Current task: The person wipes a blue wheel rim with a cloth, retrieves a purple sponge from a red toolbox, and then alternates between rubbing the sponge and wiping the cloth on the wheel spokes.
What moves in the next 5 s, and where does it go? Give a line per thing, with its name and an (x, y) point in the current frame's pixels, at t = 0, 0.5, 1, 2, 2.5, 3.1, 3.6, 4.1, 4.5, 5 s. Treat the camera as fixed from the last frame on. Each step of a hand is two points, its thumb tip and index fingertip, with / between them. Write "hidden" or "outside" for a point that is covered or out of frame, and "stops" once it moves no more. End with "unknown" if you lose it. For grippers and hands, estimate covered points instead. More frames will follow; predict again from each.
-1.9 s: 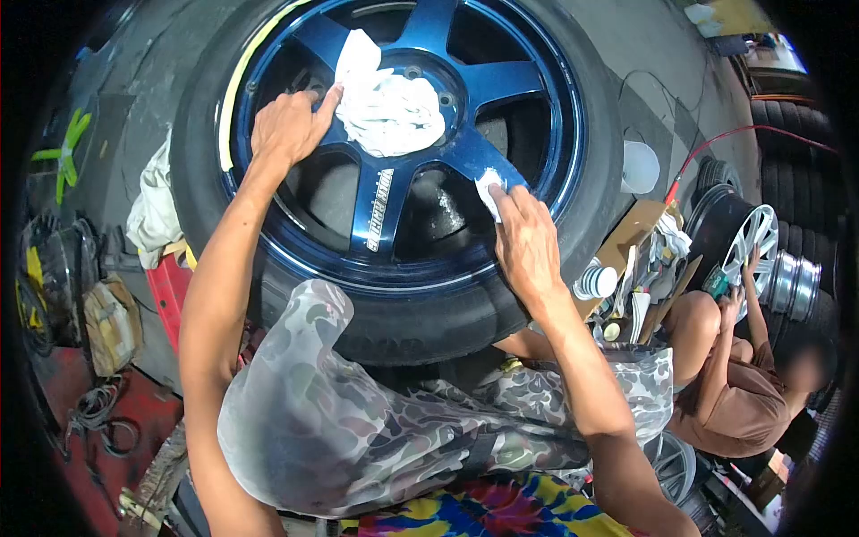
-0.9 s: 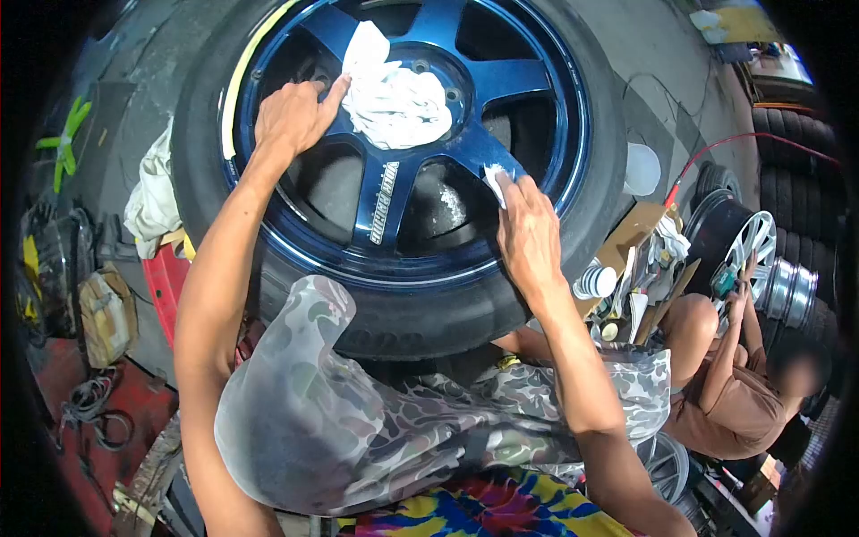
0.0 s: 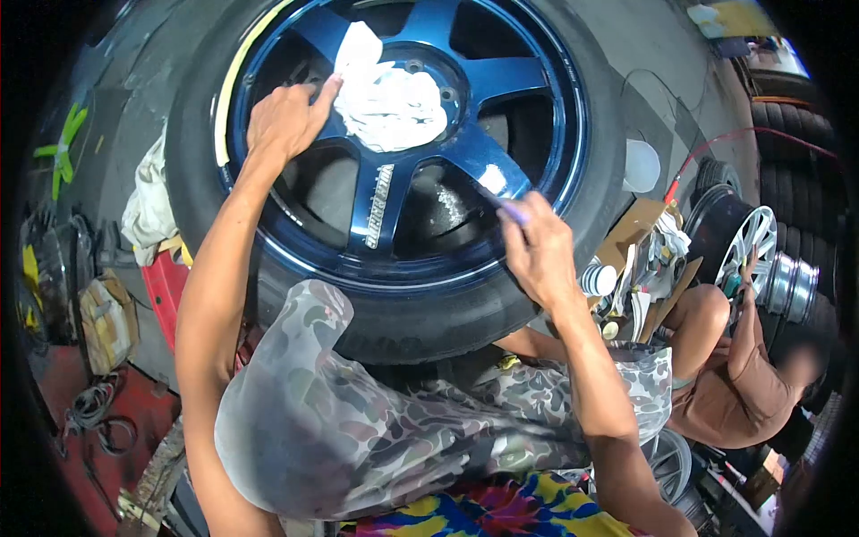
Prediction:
purple sanding sponge: (513, 212) (590, 195) (595, 204) (593, 190) (585, 181) (577, 179) (572, 178) (565, 177) (562, 182) (556, 183)
left hand: (338, 77)/(312, 92) (479, 216)/(479, 150) (519, 310)/(534, 257) (486, 190)/(459, 126) (489, 216)/(484, 155) (497, 222)/(498, 168) (481, 220)/(478, 169) (497, 218)/(483, 162) (496, 236)/(497, 187) (501, 239)/(509, 206)
right hand: (507, 216)/(504, 198) (578, 194)/(577, 185) (586, 204)/(578, 197) (589, 187)/(589, 180) (576, 177)/(584, 179) (568, 169)/(576, 177) (569, 173)/(574, 175) (560, 174)/(573, 168) (558, 180)/(565, 175) (551, 183)/(558, 181)

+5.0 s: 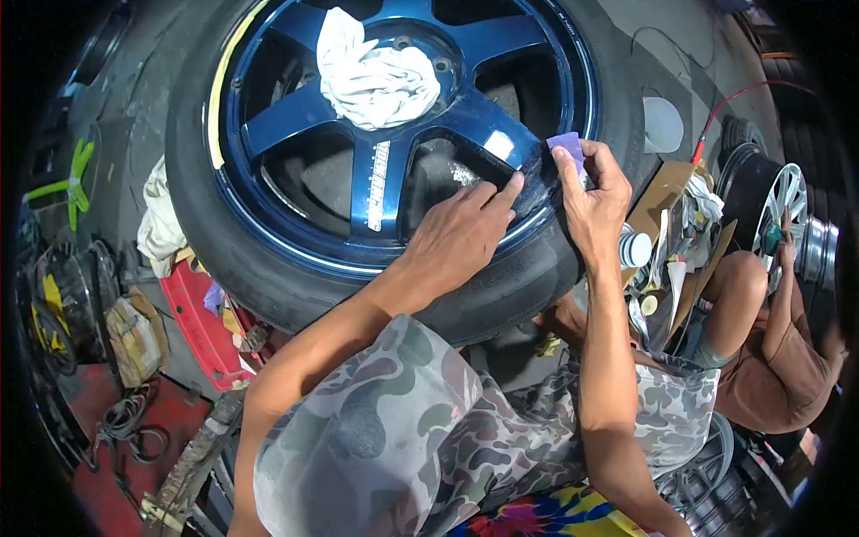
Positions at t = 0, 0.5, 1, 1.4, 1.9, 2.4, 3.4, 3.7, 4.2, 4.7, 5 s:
purple sanding sponge: (566, 148) (571, 148) (604, 151) (516, 138) (519, 147) (507, 144) (511, 148) stops
left hand: (510, 216)/(516, 178) (466, 138)/(447, 115) (511, 139)/(480, 125) (479, 130)/(456, 108) (302, 51)/(285, 65) (299, 58)/(280, 86) (305, 61)/(285, 86) (303, 61)/(284, 84) (305, 61)/(283, 82) (309, 61)/(286, 82) (314, 61)/(291, 82)
right hand: (560, 147)/(568, 146) (561, 145)/(570, 146) (600, 141)/(599, 140) (507, 136)/(518, 143) (504, 146)/(535, 157) (499, 143)/(523, 145) (502, 150)/(526, 149) stops

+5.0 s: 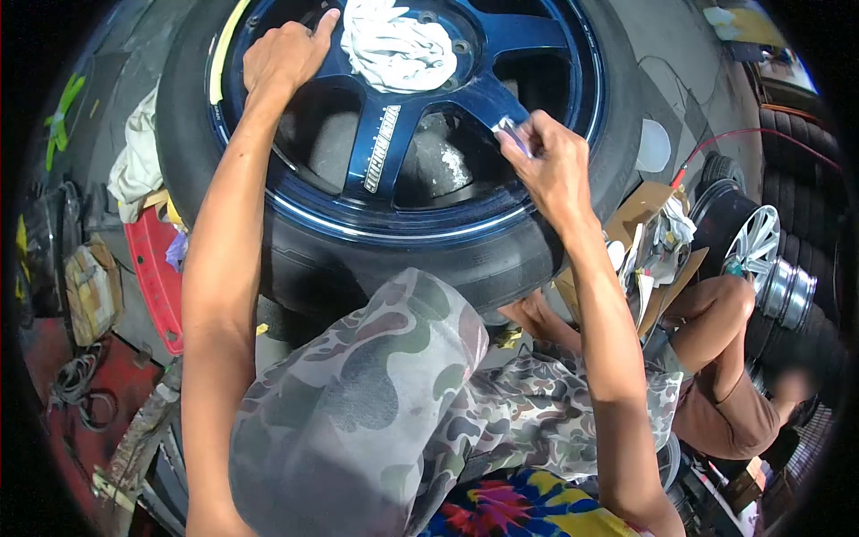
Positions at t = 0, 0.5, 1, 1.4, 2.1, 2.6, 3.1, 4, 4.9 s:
purple sanding sponge: (513, 137) (524, 150) (512, 123) (524, 133) (600, 148) (606, 141) (591, 140) (587, 133) (582, 140)
left hand: (340, 15)/(306, 33) (335, 14)/(302, 32) (337, 9)/(302, 32) (326, 6)/(304, 25) (566, 268)/(549, 222) (525, 227)/(521, 170) (523, 204)/(531, 160) (513, 176)/(515, 125) (251, 388)/(251, 366)
right hand: (506, 136)/(529, 141) (513, 144)/(537, 153) (504, 125)/(526, 128) (515, 137)/(536, 139) (595, 133)/(593, 143) (615, 134)/(603, 137) (586, 134)/(595, 141) (583, 131)/(590, 129) (580, 143)/(600, 134)

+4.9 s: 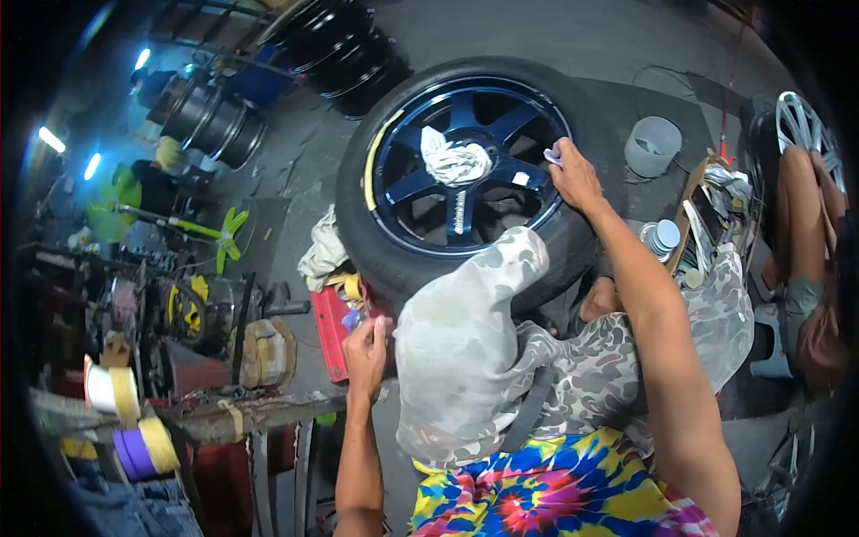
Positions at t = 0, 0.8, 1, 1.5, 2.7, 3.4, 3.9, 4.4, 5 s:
purple sanding sponge: (552, 157) (552, 166) (566, 155) (550, 182) (539, 199) (543, 178) (535, 180) stops
left hand: (383, 317)/(387, 317) (424, 197)/(408, 171) (434, 193)/(411, 172) (431, 196)/(413, 174) (437, 196)/(410, 173) stops
right hand: (552, 160)/(558, 147) (546, 166)/(553, 158) (561, 157)/(566, 150) (551, 189)/(548, 178) (543, 202)/(543, 192) (545, 190)/(535, 178) stops

